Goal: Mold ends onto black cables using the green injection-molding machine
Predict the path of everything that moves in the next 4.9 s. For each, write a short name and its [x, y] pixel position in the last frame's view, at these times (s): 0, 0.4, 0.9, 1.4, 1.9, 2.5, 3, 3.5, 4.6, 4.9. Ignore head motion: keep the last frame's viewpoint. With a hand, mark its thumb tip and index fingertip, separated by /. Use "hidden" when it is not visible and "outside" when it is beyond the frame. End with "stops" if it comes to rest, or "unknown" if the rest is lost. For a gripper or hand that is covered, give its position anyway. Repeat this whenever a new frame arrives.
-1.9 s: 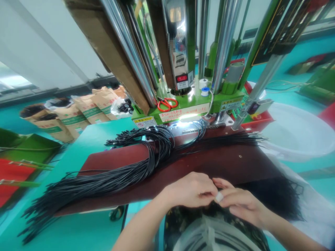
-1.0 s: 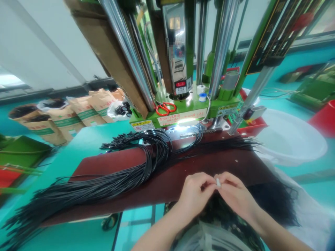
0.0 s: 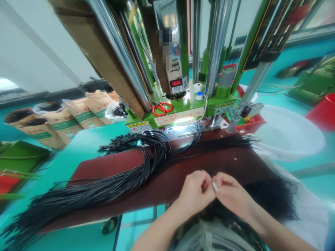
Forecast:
left hand: [209, 187]/[207, 191] [211, 188]/[213, 189] [206, 188]/[210, 193] [206, 189]/[208, 190] [209, 187]/[211, 190] [205, 188]/[206, 191] [207, 184]/[207, 190] [206, 184]/[207, 187] [203, 185]/[206, 190] [203, 183]/[203, 188]
right hand: [218, 187]/[220, 188] [216, 186]/[219, 186] [213, 188]/[215, 187] [215, 186]/[216, 185] [216, 184]/[218, 183] [213, 185]/[215, 184] [214, 184]/[217, 182] [215, 182]/[217, 180] [212, 182]/[216, 182] [215, 182]/[213, 175]

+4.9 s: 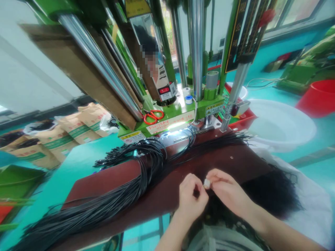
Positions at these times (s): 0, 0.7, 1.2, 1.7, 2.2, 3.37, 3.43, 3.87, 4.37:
bunch of black cables with silver plugs: hidden hidden [226, 137] [214, 128] [226, 141] [228, 173] [226, 175] [212, 161] [212, 163]
left hand: [201, 186]/[202, 192] [218, 153]/[217, 140] [221, 143]/[216, 142] [213, 134]/[209, 135] [219, 150]/[217, 158] [235, 157]/[235, 165] [234, 157]/[233, 165] [214, 146]/[215, 154] [216, 148]/[215, 154]
right hand: [212, 185]/[209, 178] [236, 169]/[232, 171] [238, 168]/[236, 173] [235, 165]/[233, 170] [240, 120]/[231, 118] [219, 156]/[207, 146] [218, 159]/[206, 146] [208, 132]/[201, 129] [218, 141]/[217, 142]

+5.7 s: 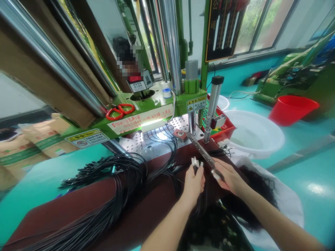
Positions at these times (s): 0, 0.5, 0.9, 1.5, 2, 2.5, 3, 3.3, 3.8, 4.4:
metal fixture bar with connector slots: [204, 153] [203, 157] [199, 157] [200, 157] [198, 160] [199, 161] [199, 162] [200, 161] [198, 163] [198, 163]
bunch of black cables with silver plugs: [198, 180] [198, 179] [197, 179] [197, 178] [196, 179] [192, 179] [189, 182] [189, 181] [189, 182] [185, 183]
left hand: [204, 165]/[200, 171] [208, 167]/[204, 174] [207, 168]/[203, 174] [202, 166]/[200, 174] [202, 167]/[201, 176] [195, 164]/[194, 169] [185, 160]/[188, 165] [188, 160]/[189, 169] [187, 162]/[188, 169] [183, 161]/[184, 174]
right hand: [213, 162]/[207, 158] [212, 164]/[206, 160] [211, 168]/[204, 161] [211, 164]/[204, 160] [210, 168]/[202, 161] [210, 167]/[204, 162] [210, 169]/[203, 162] [210, 168]/[203, 161] [209, 170]/[202, 164] [210, 169]/[202, 164]

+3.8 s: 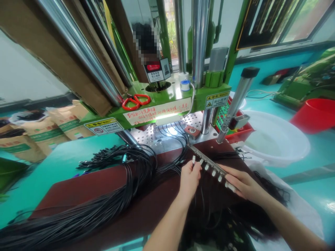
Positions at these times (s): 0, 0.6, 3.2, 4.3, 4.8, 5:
bunch of black cables with molded ends: [183, 148] [183, 148] [181, 146] [184, 145] [183, 140] [186, 140]
left hand: [200, 162]/[200, 169] [196, 160]/[195, 173] [181, 134]/[181, 135] [179, 133]/[180, 133] [176, 129]/[180, 127] [177, 127]/[185, 126]
right hand: [224, 174]/[215, 166] [226, 174]/[216, 165] [179, 130]/[177, 127] unknown

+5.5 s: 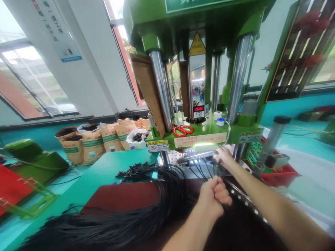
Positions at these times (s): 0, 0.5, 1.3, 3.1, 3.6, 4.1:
metal fixture bar with connector slots: [200, 155] [214, 170] [219, 176] hidden hidden hidden
bunch of black cables with silver plugs: hidden hidden [214, 201] [214, 171] [213, 173] [211, 174]
bunch of black cables with molded ends: [215, 184] [134, 176] hidden hidden hidden hidden
left hand: [219, 178]/[219, 184] [135, 165]/[138, 171] [181, 199]/[177, 210] [211, 156]/[215, 157] [199, 153]/[202, 153] [192, 157]/[190, 154]
right hand: [215, 146]/[216, 150] [231, 160]/[230, 161] [295, 236]/[285, 230] unknown

